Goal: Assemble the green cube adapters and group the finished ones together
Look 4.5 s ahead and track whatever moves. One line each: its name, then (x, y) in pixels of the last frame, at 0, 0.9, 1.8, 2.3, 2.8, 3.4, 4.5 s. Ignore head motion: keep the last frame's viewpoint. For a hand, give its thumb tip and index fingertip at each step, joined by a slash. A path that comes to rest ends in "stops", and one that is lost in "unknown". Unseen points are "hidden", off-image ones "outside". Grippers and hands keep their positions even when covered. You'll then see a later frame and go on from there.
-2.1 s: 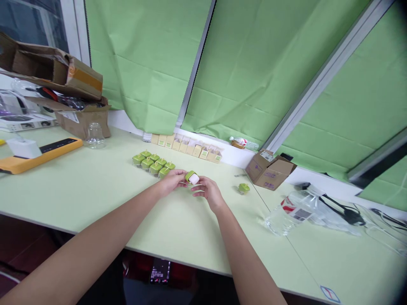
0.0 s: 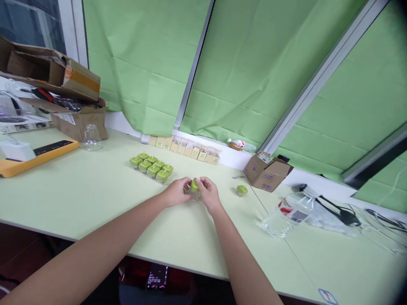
green cube adapter: (195, 186) (227, 186) (231, 187) stops
clear plastic cube cover: (193, 191) (226, 190) (230, 191) stops
green cube adapter: (162, 175) (162, 175) (162, 175) (162, 175) (172, 180) (184, 185) (198, 180)
clear plastic cube cover: (162, 180) (162, 180) (162, 180) hidden hidden hidden (187, 186)
left hand: (195, 198)/(194, 187) (192, 192)/(192, 187) (190, 189)/(192, 187) (181, 177)/(185, 173) (180, 176)/(186, 174) (187, 191)/(189, 173) (186, 192)/(192, 185)
right hand: (197, 179)/(196, 183) (231, 183)/(231, 184) (231, 188)/(228, 186) unknown

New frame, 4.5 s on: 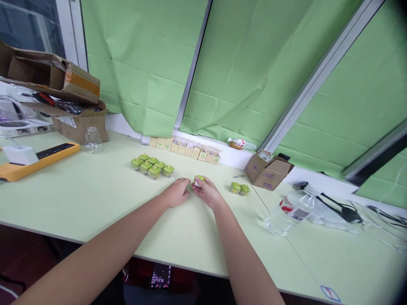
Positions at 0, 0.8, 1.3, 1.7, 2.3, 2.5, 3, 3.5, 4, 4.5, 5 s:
green cube adapter: (199, 180) (193, 183) (190, 189) (189, 189) (188, 184) stops
white adapter insert: (197, 185) (196, 190) (195, 193) (195, 193) (198, 182) (198, 186) hidden hidden hidden hidden hidden
clear plastic cube cover: (188, 186) (171, 178) (171, 178) (171, 178) hidden hidden hidden hidden hidden hidden hidden
left hand: (187, 193)/(193, 185) (190, 190)/(200, 183) (189, 192)/(201, 180) (191, 195)/(200, 183) (191, 190)/(191, 183) (190, 190)/(191, 181) (192, 188)/(191, 179) (191, 188)/(193, 177) stops
right hand: (195, 178)/(196, 179) (189, 186)/(190, 186) (191, 187)/(190, 187) (191, 188)/(189, 189) (198, 183)/(196, 185) (199, 182)/(197, 181) (202, 179)/(201, 177) (198, 183)/(197, 180) (191, 181)/(189, 182) (191, 183)/(190, 184) (196, 179)/(195, 179)

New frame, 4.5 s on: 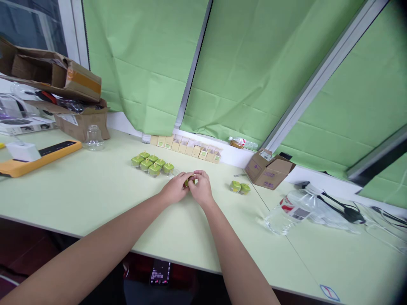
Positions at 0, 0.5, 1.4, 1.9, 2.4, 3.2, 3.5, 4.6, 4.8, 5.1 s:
right hand: (191, 181)/(190, 182) (196, 177)/(195, 177) (202, 177)/(199, 175) (198, 173)/(200, 172) (199, 172)/(200, 172) (198, 175)/(199, 173) (198, 177)/(200, 175) (198, 174)/(199, 175) (198, 173)/(199, 175) (195, 175)/(197, 174)

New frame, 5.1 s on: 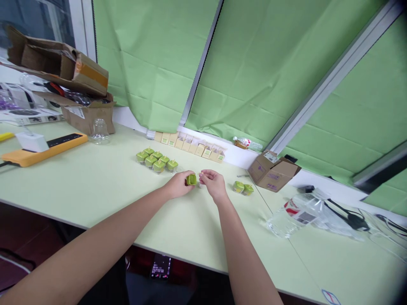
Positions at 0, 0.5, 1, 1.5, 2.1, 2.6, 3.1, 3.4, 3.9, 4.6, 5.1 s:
left hand: (194, 187)/(196, 177) (194, 183)/(196, 173) (193, 183)/(198, 171) (194, 184)/(199, 172) (191, 182)/(198, 172) (191, 182)/(197, 171) (191, 181)/(197, 170) (191, 182)/(199, 171) (191, 181)/(198, 170) (195, 183)/(202, 171) (196, 184)/(205, 172)
right hand: (199, 174)/(201, 172) (196, 178)/(196, 175) (195, 177)/(195, 175) (196, 179)/(192, 178) (195, 178)/(190, 179) (194, 179)/(190, 176) (194, 178)/(191, 175) (195, 177)/(192, 176) (194, 178)/(189, 177) (195, 176)/(195, 175) (195, 177)/(199, 175)

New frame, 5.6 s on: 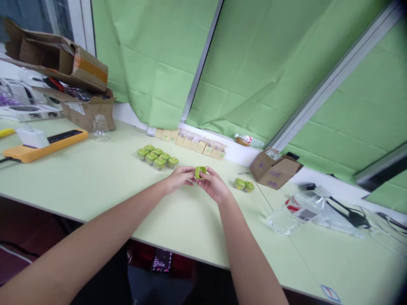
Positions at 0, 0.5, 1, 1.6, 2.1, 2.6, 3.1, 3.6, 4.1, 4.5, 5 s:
green cube adapter: (200, 172) (200, 169) (195, 165) (191, 164) stops
white adapter insert: hidden hidden (202, 181) (198, 173) (200, 170) (202, 168) (197, 168) (195, 168) stops
left hand: (199, 174)/(201, 173) (199, 169)/(200, 170) (195, 163)/(194, 163) (190, 161)/(189, 163) (190, 162)/(190, 164) (191, 162)/(190, 165) (191, 161)/(190, 163) (190, 161)/(191, 164) (193, 164)/(193, 163) stops
right hand: (200, 173)/(202, 170) (199, 171)/(198, 165) (206, 177)/(207, 171) (198, 180)/(196, 170) (200, 172)/(202, 166) (206, 166)/(205, 165) (200, 167)/(200, 165) (197, 167)/(197, 163) (194, 170)/(198, 164) (193, 173)/(195, 166) (192, 171)/(193, 163)

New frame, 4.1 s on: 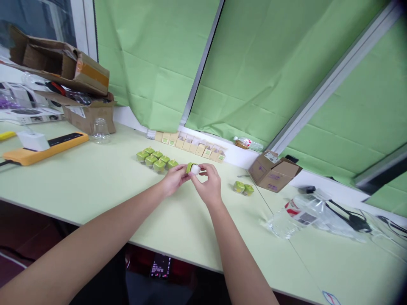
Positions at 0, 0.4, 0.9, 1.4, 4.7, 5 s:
green cube adapter: (190, 169) (190, 170) (189, 169) (192, 169) (203, 179) (202, 179)
white adapter insert: (195, 169) (194, 171) (193, 170) (196, 170) (201, 184) hidden
right hand: (193, 173)/(197, 167) (192, 176)/(195, 169) (191, 174)/(192, 166) (195, 170)/(198, 164) (197, 175)/(199, 177) (199, 174)/(201, 176)

